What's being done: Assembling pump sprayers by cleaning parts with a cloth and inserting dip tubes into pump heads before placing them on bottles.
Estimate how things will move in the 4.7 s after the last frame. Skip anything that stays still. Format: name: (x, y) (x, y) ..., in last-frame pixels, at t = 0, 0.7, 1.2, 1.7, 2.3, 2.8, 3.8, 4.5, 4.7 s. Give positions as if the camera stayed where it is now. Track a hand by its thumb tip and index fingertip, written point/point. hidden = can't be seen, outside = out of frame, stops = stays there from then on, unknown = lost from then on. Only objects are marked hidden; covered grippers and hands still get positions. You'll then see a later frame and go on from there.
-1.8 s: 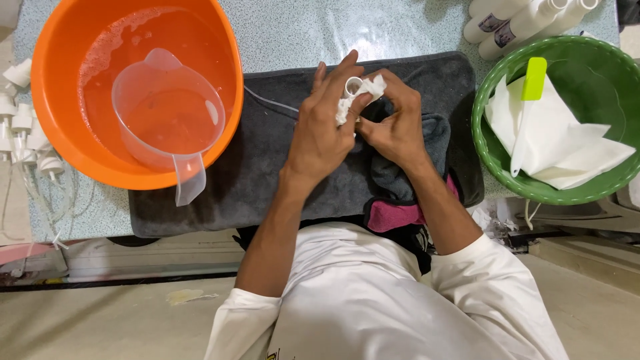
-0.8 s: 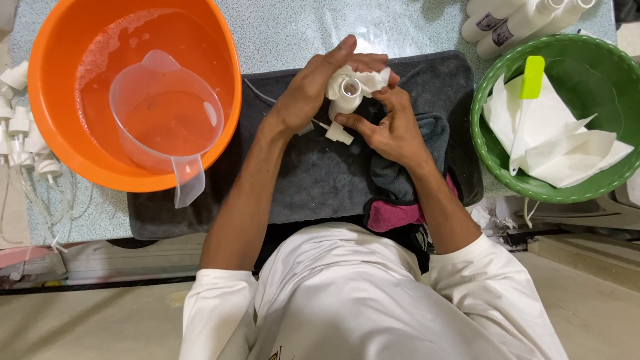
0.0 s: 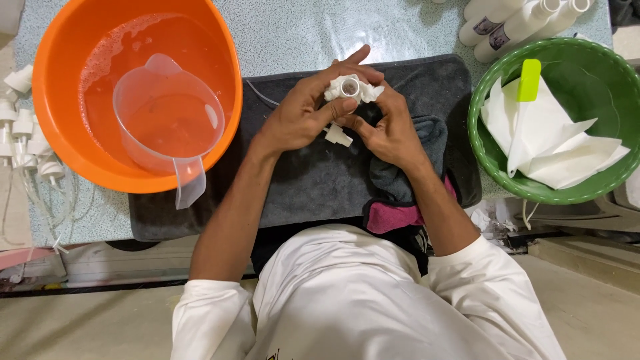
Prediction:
crumpled white tissue: (360, 90) (340, 104) (316, 141) (280, 142) (293, 153) (298, 161) (309, 160) (324, 164) (332, 162)
small clear plastic cap: (304, 133) (304, 133) (304, 133) (304, 133) (304, 133) (342, 149) (341, 158) hidden hidden
left hand: (361, 102)/(379, 80) (348, 111)/(341, 95) (305, 145)/(318, 132) (294, 148)/(282, 123) (306, 150)/(302, 137) (297, 162)/(307, 137) (312, 158)/(317, 150) (309, 163)/(330, 154) (318, 163)/(322, 146)
right hand: (338, 112)/(338, 90) (346, 111)/(347, 81) (335, 111)/(342, 79) (369, 121)/(359, 70) (345, 157)/(334, 133) (356, 143)/(344, 128) (336, 168)/(337, 148) (344, 155)/(335, 153) (340, 161)/(342, 145)

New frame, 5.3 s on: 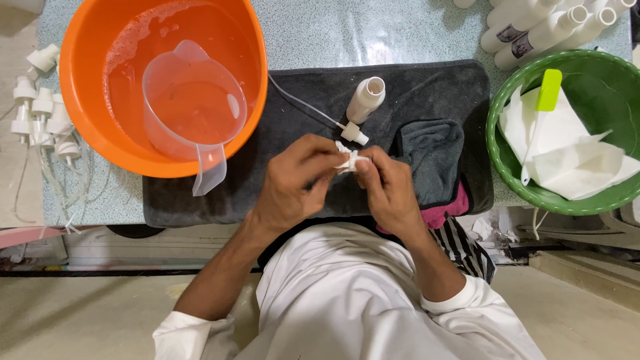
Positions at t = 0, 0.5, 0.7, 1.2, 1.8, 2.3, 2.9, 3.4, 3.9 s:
crumpled white tissue: (348, 159) (348, 159) (350, 160) (350, 162) (329, 145) (337, 156) (303, 139) (302, 144) (314, 146)
small clear plastic cap: hidden hidden hidden hidden (360, 156) (351, 147) (337, 155) (342, 150) (342, 150)
left hand: (343, 164)/(349, 161) (344, 167)/(347, 165) (345, 164)/(341, 163) (341, 168)/(343, 163) (319, 148)/(314, 136) (346, 161)/(340, 168) (299, 139)/(305, 127) (312, 146)/(306, 134) (312, 144)/(312, 137)
right hand: (363, 158)/(355, 170) (354, 165)/(352, 175) (349, 169)/(351, 161) (345, 171)/(348, 164) (369, 152)/(345, 156) (357, 151)/(348, 141) (333, 161)/(334, 150) (362, 153)/(359, 142) (355, 143)/(362, 131)

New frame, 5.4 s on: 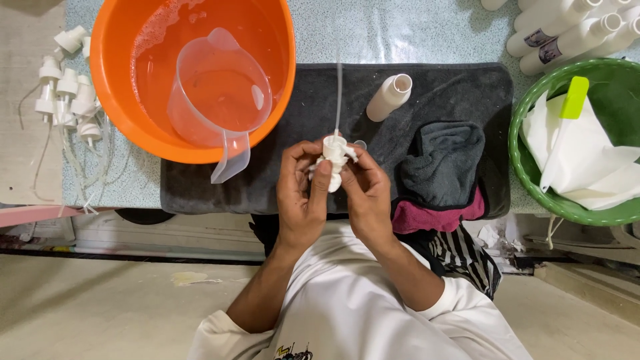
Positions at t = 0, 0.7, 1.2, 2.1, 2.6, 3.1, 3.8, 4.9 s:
crumpled white tissue: (335, 157) (322, 153) (378, 143) (391, 167) (376, 168) (379, 170) (348, 169) (333, 122)
white pump sprayer with dip tube: (337, 143) (335, 145) (385, 152) (398, 154) (392, 160) (395, 155) (392, 180) (395, 207)
left hand: (327, 164)/(324, 153) (305, 153)/(319, 137) (367, 151)/(386, 130) (399, 177)/(394, 156) (385, 161)/(374, 161) (382, 157)/(385, 167) (337, 167)/(354, 144) (342, 114)/(352, 106)
right hand: (338, 164)/(336, 147) (327, 155)/(327, 131) (378, 163)/(381, 142) (400, 164)/(397, 143) (394, 166)/(390, 145) (400, 165)/(394, 140) (376, 193)/(412, 149) (388, 217)/(406, 187)

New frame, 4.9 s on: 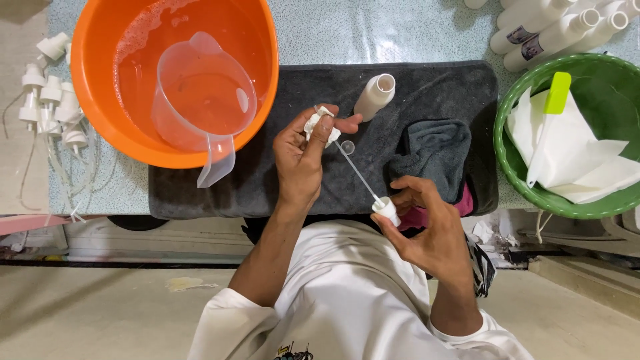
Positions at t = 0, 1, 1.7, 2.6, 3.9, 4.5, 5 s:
crumpled white tissue: (320, 125) (329, 197) (253, 199) (297, 135) (366, 83) stops
white pump sprayer with dip tube: (384, 208) (359, 176) (293, 164) (342, 111) (393, 70) (392, 80) (396, 83)
left hand: (328, 117)/(338, 108) (368, 194)/(354, 158) (298, 180)/(282, 152) (342, 120)/(333, 102) (401, 81)/(406, 58) (396, 92)/(406, 68) (401, 94)/(414, 60)
right hand: (377, 217)/(394, 187) (370, 184)/(376, 152) (394, 140)/(417, 116) (373, 109)/(396, 82) (373, 111)/(401, 74) (374, 108)/(402, 65) (380, 98)/(389, 74)

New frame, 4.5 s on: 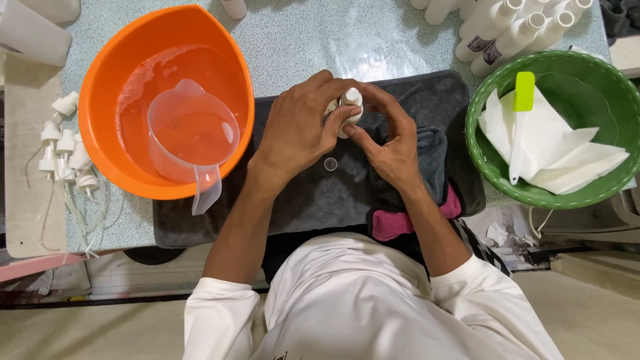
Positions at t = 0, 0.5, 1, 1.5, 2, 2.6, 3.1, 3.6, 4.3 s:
crumpled white tissue: (331, 106) (326, 106) (335, 109) (332, 112) (327, 111) (326, 116) (321, 119) (321, 108) (323, 113)
left hand: (355, 109)/(362, 88) (359, 110)/(365, 80) (353, 118)/(354, 93) (361, 110)/(360, 89) (360, 113)/(364, 95) (357, 112)/(360, 87) (350, 114)/(353, 91) (360, 117)/(340, 95) (356, 125)/(343, 86)
right hand: (342, 125)/(360, 84) (347, 115)/(353, 93) (349, 114)/(352, 89) (353, 111)/(354, 91) (349, 116)/(357, 91) (349, 114)/(355, 91) (349, 116)/(358, 99) (348, 110)/(349, 94) (345, 114)/(347, 99)

